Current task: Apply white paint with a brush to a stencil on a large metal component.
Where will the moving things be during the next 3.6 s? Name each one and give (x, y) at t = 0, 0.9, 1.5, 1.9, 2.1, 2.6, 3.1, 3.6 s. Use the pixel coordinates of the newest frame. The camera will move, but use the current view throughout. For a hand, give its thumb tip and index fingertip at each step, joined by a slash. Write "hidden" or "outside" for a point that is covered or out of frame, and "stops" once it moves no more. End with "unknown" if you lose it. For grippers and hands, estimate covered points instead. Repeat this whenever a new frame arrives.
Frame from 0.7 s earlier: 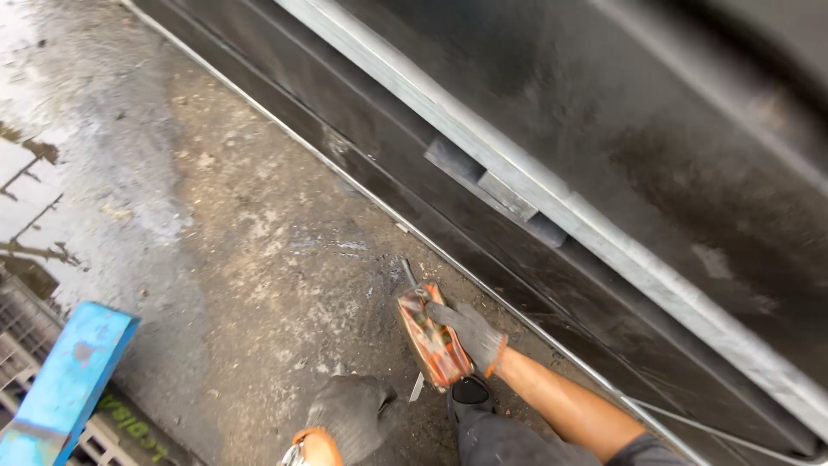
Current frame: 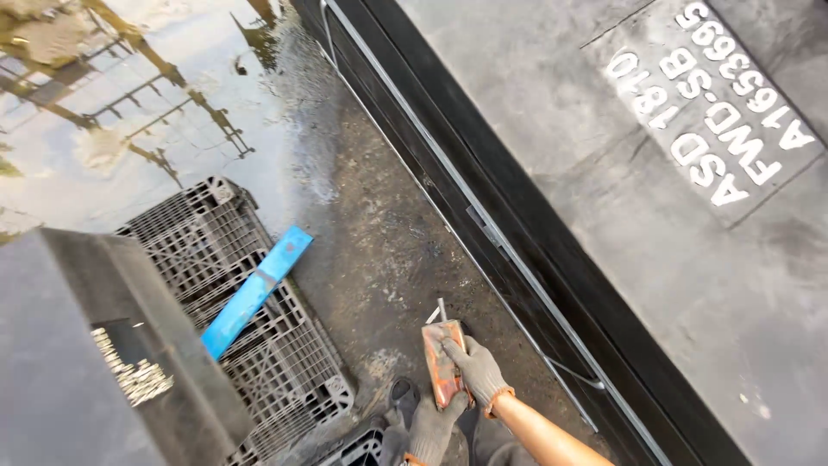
orange walkie-talkie in plastic wrap: (445, 361) outside outside outside outside outside hidden hidden
left hand: (463, 396)/(450, 384) outside outside outside unknown
right hand: (446, 345)/(449, 342) outside outside outside outside unknown

